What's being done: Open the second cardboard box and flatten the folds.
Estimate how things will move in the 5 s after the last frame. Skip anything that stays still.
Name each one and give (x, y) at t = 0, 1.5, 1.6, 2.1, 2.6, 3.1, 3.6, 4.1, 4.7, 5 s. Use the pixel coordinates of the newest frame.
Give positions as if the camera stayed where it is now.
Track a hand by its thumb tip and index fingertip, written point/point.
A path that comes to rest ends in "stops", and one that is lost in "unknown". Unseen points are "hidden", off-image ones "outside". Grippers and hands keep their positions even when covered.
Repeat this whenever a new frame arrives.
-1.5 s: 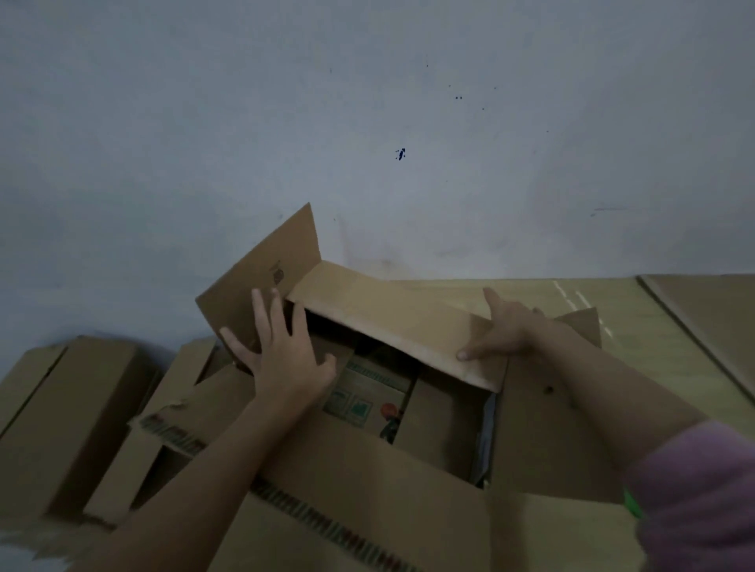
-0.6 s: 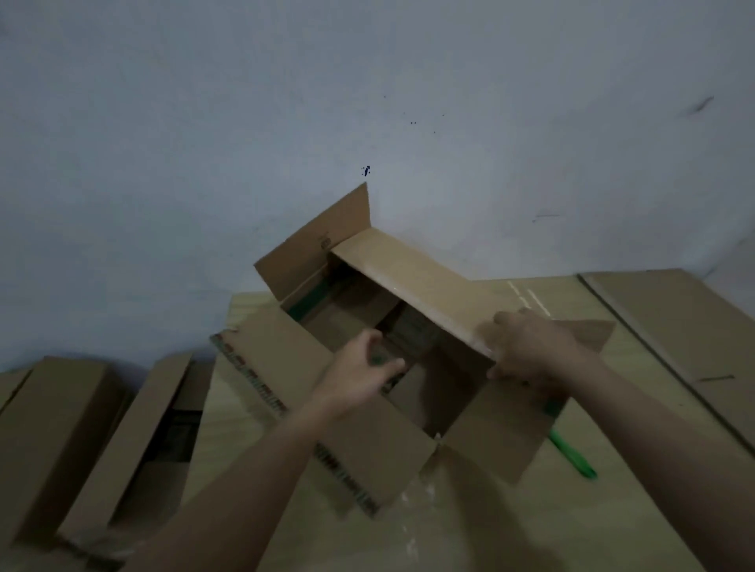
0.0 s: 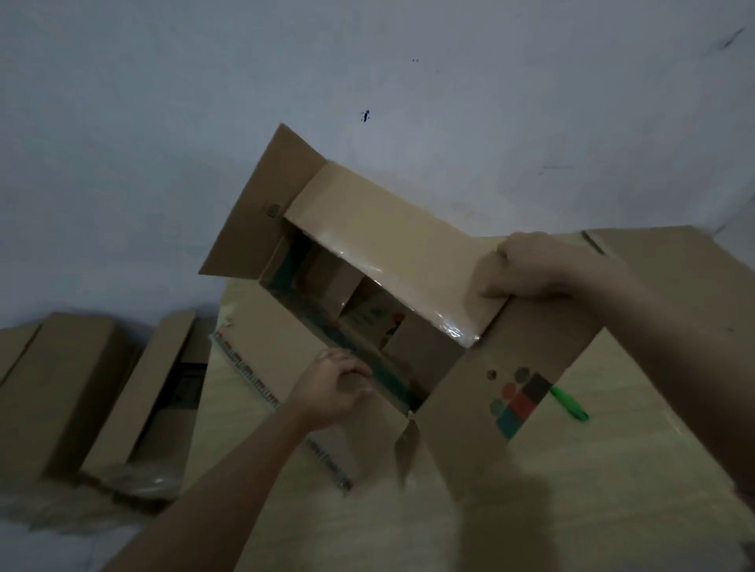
cardboard box marked PICO: (377, 301) (357, 313) (360, 312) (329, 308) (354, 304) (394, 345) (420, 337) (381, 353) (370, 349) (367, 336)
left hand: (373, 384)/(372, 367) (335, 277)/(342, 239) (344, 274)/(348, 249) (285, 268)/(277, 232) (319, 262)/(345, 220) (458, 314)/(503, 260) (409, 273)/(402, 251) (356, 319)/(326, 290) (344, 287)/(322, 264) (347, 284)/(325, 262)
right hand: (481, 286)/(504, 263) (328, 356)/(344, 333) (328, 343)/(392, 316) (392, 214)/(452, 183) (353, 340)/(360, 357) (534, 296)/(505, 289) (548, 255)/(528, 247) (424, 285)/(456, 254) (376, 282)/(395, 256) (368, 279)/(382, 256)

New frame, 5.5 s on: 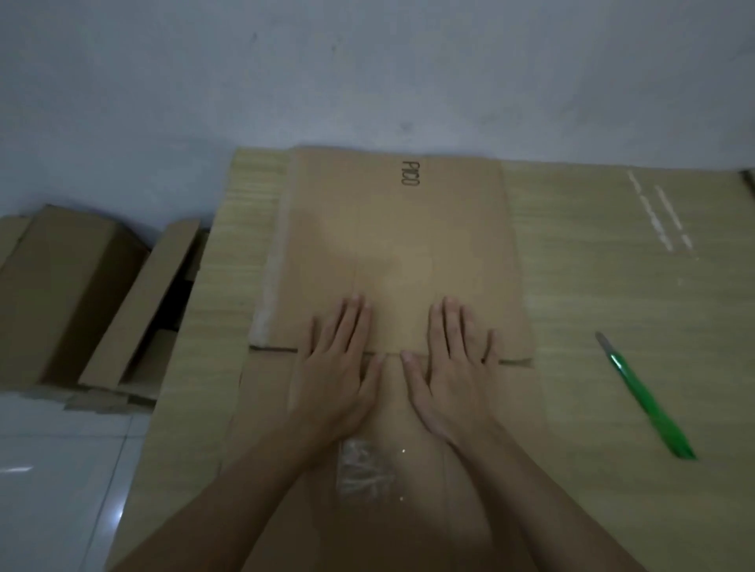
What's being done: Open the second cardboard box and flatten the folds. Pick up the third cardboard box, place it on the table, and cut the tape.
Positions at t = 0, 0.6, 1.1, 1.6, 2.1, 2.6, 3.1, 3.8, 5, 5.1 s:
cardboard box marked PICO: (389, 354) (393, 359) (394, 358) (412, 390) outside outside outside outside outside outside
left hand: (381, 353)/(364, 307) (318, 332)/(291, 285) (313, 324)/(254, 293) (317, 332)/(274, 281) (666, 294)/(621, 193) outside outside outside outside/(733, 176) (729, 301)/(609, 197)
right hand: (404, 352)/(432, 312) (451, 338)/(483, 301) (446, 331)/(536, 333) (552, 366)/(590, 351) outside outside outside outside outside outside

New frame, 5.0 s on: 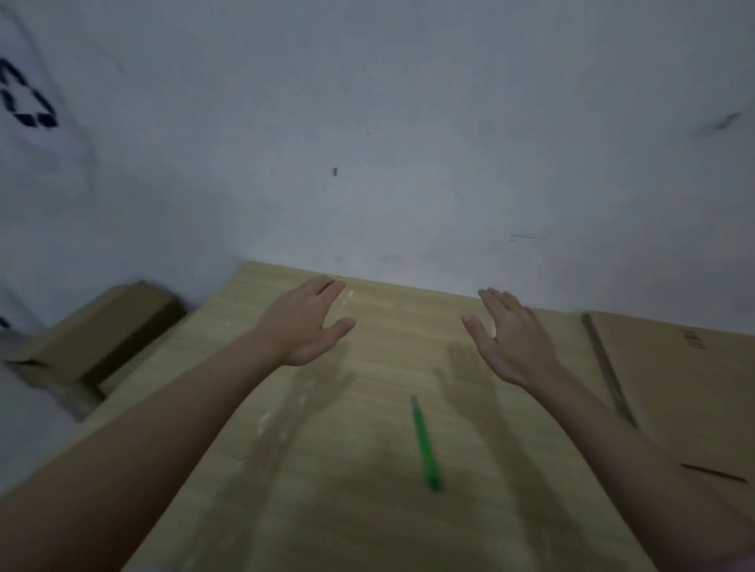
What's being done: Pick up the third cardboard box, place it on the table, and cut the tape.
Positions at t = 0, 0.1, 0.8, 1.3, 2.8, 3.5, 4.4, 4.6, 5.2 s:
taped cardboard box: (136, 363) (136, 363) (136, 363) (136, 363) (122, 294) (187, 323) (309, 281) (290, 259) (304, 308)
green utility knife: (426, 446) (426, 446) (426, 446) (426, 446) (426, 446) (426, 446) (426, 446) (426, 446) (417, 422)
left hand: (360, 310)/(349, 271) (310, 306)/(300, 273) (83, 286)/(87, 272) (50, 309)/(64, 296) (107, 278)/(101, 282) (144, 313)/(174, 289) (264, 320)/(260, 320) (265, 338)/(267, 330) (301, 358)/(314, 299)
right hand: (465, 315)/(479, 288) (418, 309)/(434, 286) (157, 280)/(184, 277) (103, 321)/(129, 311) (143, 290)/(181, 313) (207, 311)/(255, 351) (308, 299)/(375, 278) (324, 322)/(334, 236) (408, 433)/(432, 425)

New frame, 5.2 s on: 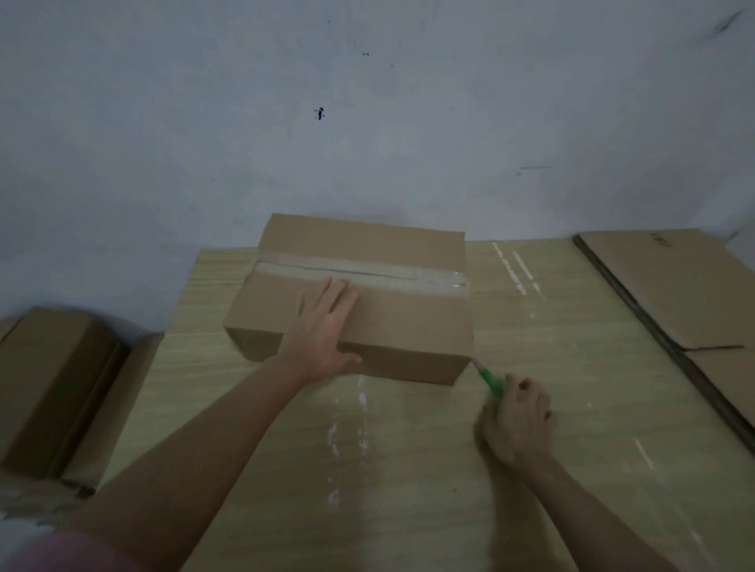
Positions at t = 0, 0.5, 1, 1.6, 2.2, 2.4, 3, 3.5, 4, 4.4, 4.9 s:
taped cardboard box: (354, 295) (366, 341) (428, 380) (422, 375) (419, 380) (418, 382) (428, 385) (420, 375) (406, 363) (412, 331) (416, 315)
green utility knife: (493, 382) (504, 308) (399, 281) (366, 288) (360, 283) (363, 284) (385, 312) (396, 312) (413, 330) (462, 369) (476, 381)
left hand: (364, 353)/(356, 281) (331, 385)/(354, 318) (355, 360)/(364, 307) (343, 286)/(337, 281) (341, 289)/(343, 276) (345, 288)/(343, 275) (346, 283)/(342, 270) (369, 298)/(366, 284) (391, 315)/(374, 285) (382, 285)/(372, 259) (467, 426)/(462, 375)
right hand: (492, 396)/(509, 381) (497, 321)/(503, 312) (409, 287)/(405, 294) (376, 299)/(371, 281) (373, 289)/(368, 282) (378, 293)/(376, 290) (400, 315)/(393, 310) (410, 320)/(406, 312) (421, 321)/(425, 320) (482, 371)/(472, 366) (483, 397)/(473, 364)

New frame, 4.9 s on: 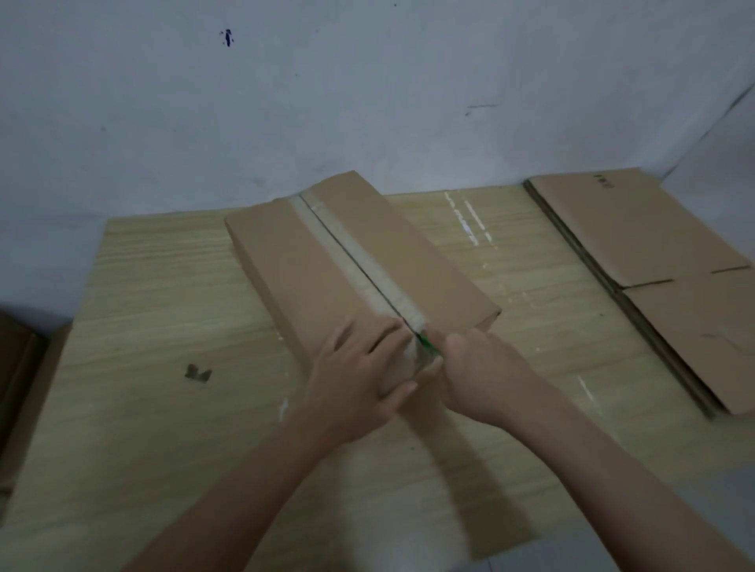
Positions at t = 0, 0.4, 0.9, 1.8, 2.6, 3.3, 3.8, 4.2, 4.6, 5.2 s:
taped cardboard box: (360, 277) (371, 278) (354, 274) (355, 270) (356, 270) (353, 279) (332, 285) (328, 281) (322, 275) (319, 271)
green utility knife: (425, 342) hidden hidden (477, 362) (485, 383) (496, 368) (422, 301) (410, 304) (413, 307) (388, 221)
left hand: (418, 389)/(410, 337) (420, 368)/(411, 329) (426, 342)/(406, 313) (435, 330)/(413, 304) (436, 332)/(417, 307) (406, 339)/(391, 309) (368, 344)/(353, 322) (346, 325)/(335, 325) (338, 320)/(330, 320) (278, 254)/(207, 258)
right hand: (432, 358)/(421, 325) (456, 361)/(431, 318) (463, 374)/(441, 326) (468, 329)/(451, 329) (468, 357)/(443, 333) (474, 351)/(473, 308) (391, 335)/(409, 273) (396, 306)/(415, 298) (399, 303)/(409, 296) (388, 244)/(374, 247)

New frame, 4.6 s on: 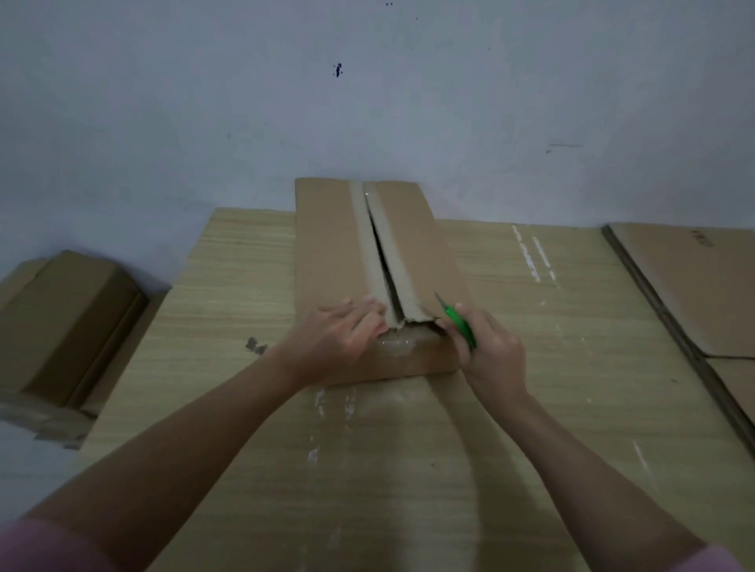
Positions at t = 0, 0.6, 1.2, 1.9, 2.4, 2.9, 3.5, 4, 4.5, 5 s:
taped cardboard box: (377, 277) (375, 275) (416, 325) (365, 275) stops
green utility knife: (458, 323) (448, 239) (559, 257) (480, 375) (469, 372) (478, 373) (494, 373) (487, 361) (488, 361) (490, 369)
left hand: (384, 319)/(377, 319) (343, 254)/(284, 248) (402, 281)/(391, 227) (430, 370)/(426, 312) (439, 358)/(429, 307) (442, 355)/(426, 314) (440, 364)/(430, 296) (438, 362)/(432, 292) (443, 362)/(443, 294) (442, 363)/(438, 310)
right hand: (444, 315)/(456, 313) (444, 261)/(430, 260) (561, 282)/(560, 293) (474, 364)/(480, 316) (468, 362)/(460, 316) (471, 349)/(445, 319) (487, 355)/(474, 307) (476, 337)/(460, 301) (479, 350)/(463, 309) (481, 359)/(461, 314)

